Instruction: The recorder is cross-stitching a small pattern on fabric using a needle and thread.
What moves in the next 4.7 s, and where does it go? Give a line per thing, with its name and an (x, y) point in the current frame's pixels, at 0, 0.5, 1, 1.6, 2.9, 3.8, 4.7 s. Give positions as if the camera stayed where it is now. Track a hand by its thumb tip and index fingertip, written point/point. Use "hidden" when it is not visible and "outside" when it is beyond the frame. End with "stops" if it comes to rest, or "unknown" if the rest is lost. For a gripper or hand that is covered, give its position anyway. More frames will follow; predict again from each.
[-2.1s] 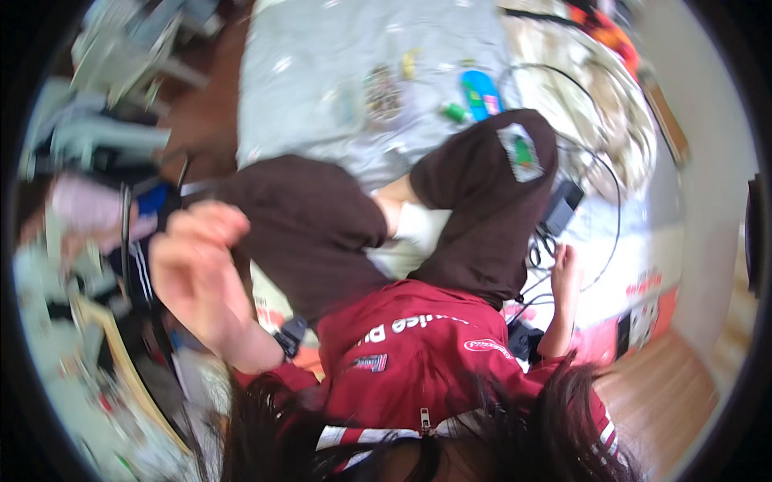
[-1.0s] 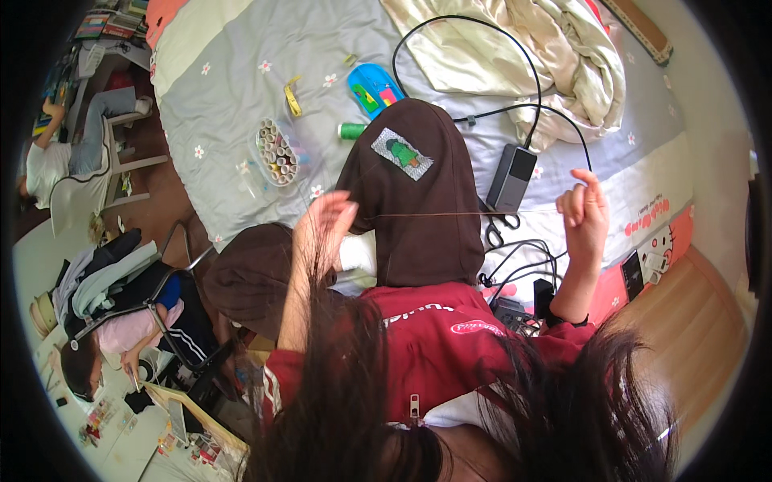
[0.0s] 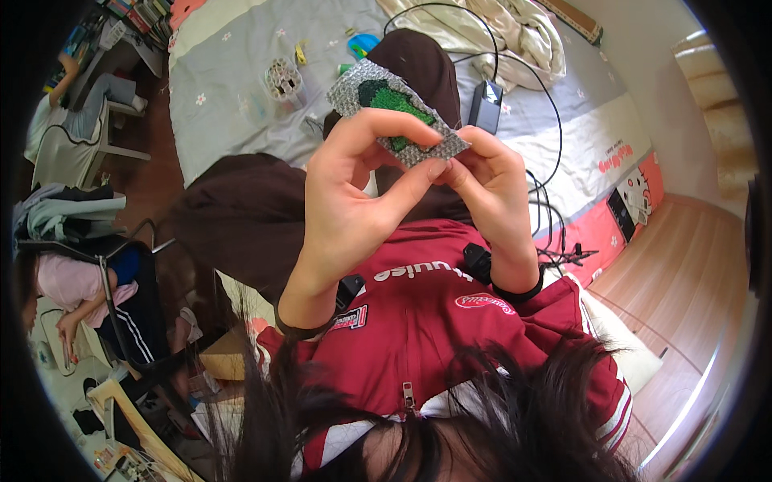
grey fabric patch with embroidered tree: (396, 111) (522, 302) (525, 333) (531, 325) (527, 314) (529, 315) (523, 298)
left hand: (433, 170)/(428, 128) (525, 334)/(552, 303) (527, 359)/(558, 334) (531, 355)/(559, 321) (528, 346)/(553, 311) (527, 349)/(552, 316) (518, 331)/(542, 297)
right hand: (440, 158)/(438, 150) (525, 306)/(528, 297) (524, 323)/(524, 317) (522, 314)/(527, 314) (518, 306)/(528, 308) (520, 307)/(527, 309) (520, 293)/(527, 302)

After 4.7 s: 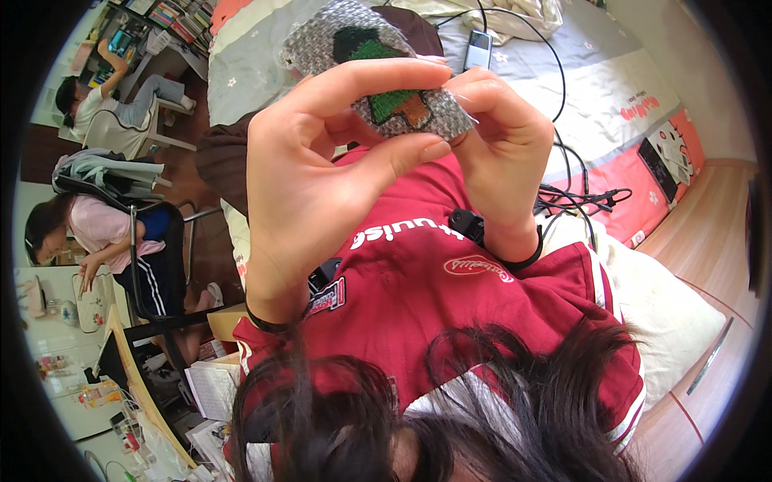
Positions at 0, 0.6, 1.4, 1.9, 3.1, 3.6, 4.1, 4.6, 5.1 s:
grey fabric patch with embroidered tree: (376, 58) (380, 47) (97, 163) (244, 64) (359, 61) (374, 60) (372, 61) (369, 70) (364, 68)
needle with brown thread: hidden (424, 102) (398, 183) (409, 140) (425, 127) (457, 88) (471, 72) (463, 101) (486, 120)
left hand: (427, 149)/(427, 71) (402, 111)/(437, 48) (112, 139)/(90, 147) (301, 77)/(268, 18) (384, 116)/(421, 57) (416, 132)/(428, 53) (415, 136)/(426, 54) (425, 165)/(420, 74) (410, 151)/(416, 83)
right hand: (436, 115)/(427, 100) (430, 94)/(447, 85) (457, 228)/(453, 224) (431, 150)/(402, 135) (414, 100)/(438, 95) (441, 93)/(410, 90) (582, 60)/(577, 46) (601, 98)/(596, 83) (541, 42)/(528, 34)

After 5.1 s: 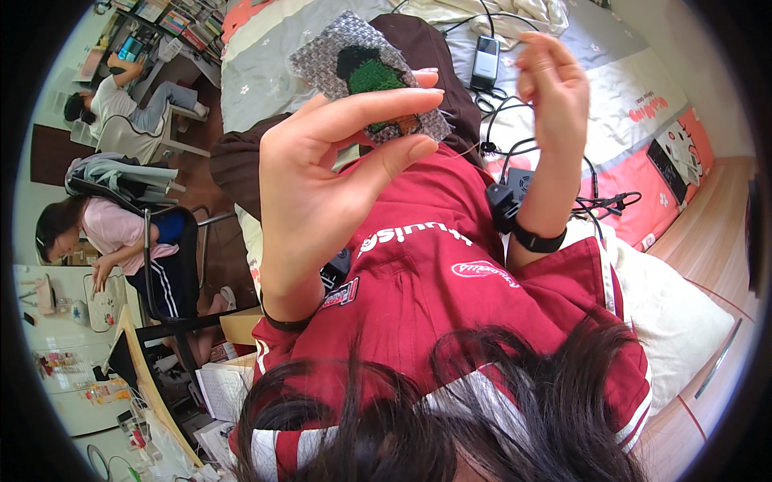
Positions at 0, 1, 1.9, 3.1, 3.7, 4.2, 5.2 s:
grey fabric patch with embroidered tree: (370, 77) (377, 75) (377, 71) (377, 71) (379, 69) (378, 70) (171, 99)
needle with brown thread: (495, 127) hidden hidden hidden (420, 170) (414, 123) (429, 115)
left hand: (416, 156)/(420, 91) (428, 157)/(425, 77) (435, 151)/(425, 78) unknown
right hand: (545, 47)/(533, 39) (441, 131)/(426, 109) (442, 130)/(424, 108) (440, 126)/(426, 105) (422, 121)/(418, 103) (434, 137)/(435, 125) (653, 234)/(654, 232)

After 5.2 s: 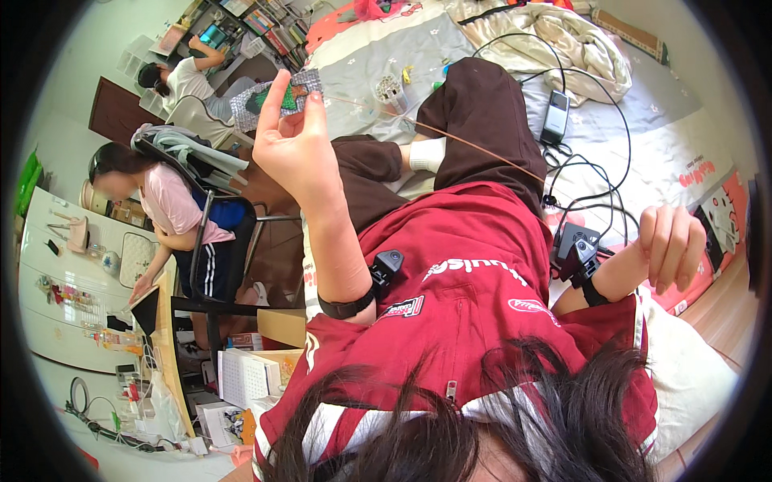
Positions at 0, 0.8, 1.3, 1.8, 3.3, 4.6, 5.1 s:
grey fabric patch with embroidered tree: (277, 99) (450, 99) (452, 102) (454, 101) (486, 129) (473, 116) (474, 113)
needle with brown thread: (507, 163) (494, 161) (498, 144) (500, 142) (540, 140) hidden hidden
left hand: (314, 94)/(284, 73) (494, 145)/(491, 72) (497, 148)/(502, 79) (495, 148)/(499, 84) (513, 213)/(517, 137) (506, 183)/(514, 129) (508, 183)/(512, 125)
right hand: (679, 287)/(680, 286) (503, 182)/(498, 153) (511, 169)/(505, 172) (512, 168)/(506, 170) (641, 135)/(634, 117) (515, 169)/(507, 155) (517, 169)/(516, 157)

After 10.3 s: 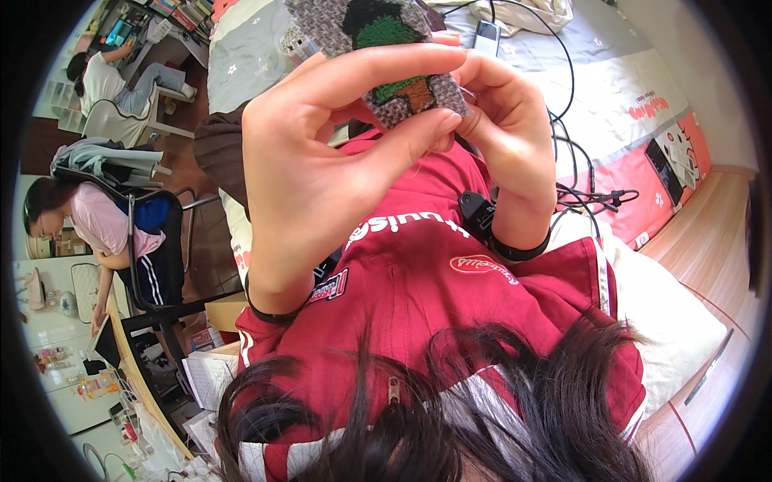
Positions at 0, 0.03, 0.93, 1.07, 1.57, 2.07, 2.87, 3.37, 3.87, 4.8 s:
grey fabric patch with embroidered tree: (384, 41) (383, 41) (385, 41) (383, 39) (374, 35) (366, 31) stops
left hand: (433, 126)/(438, 49) (433, 126)/(438, 48) (439, 127)/(439, 48) (439, 127)/(440, 45) (438, 127)/(438, 40) (435, 120)/(432, 38) (425, 111)/(423, 34) (427, 115)/(424, 35) (427, 118)/(426, 37) (429, 119)/(431, 36)
right hand: (439, 103)/(437, 93) (439, 103)/(437, 93) (446, 105)/(436, 87) (444, 107)/(432, 87) (446, 104)/(426, 86) (447, 103)/(430, 86) (431, 105)/(426, 84) stops

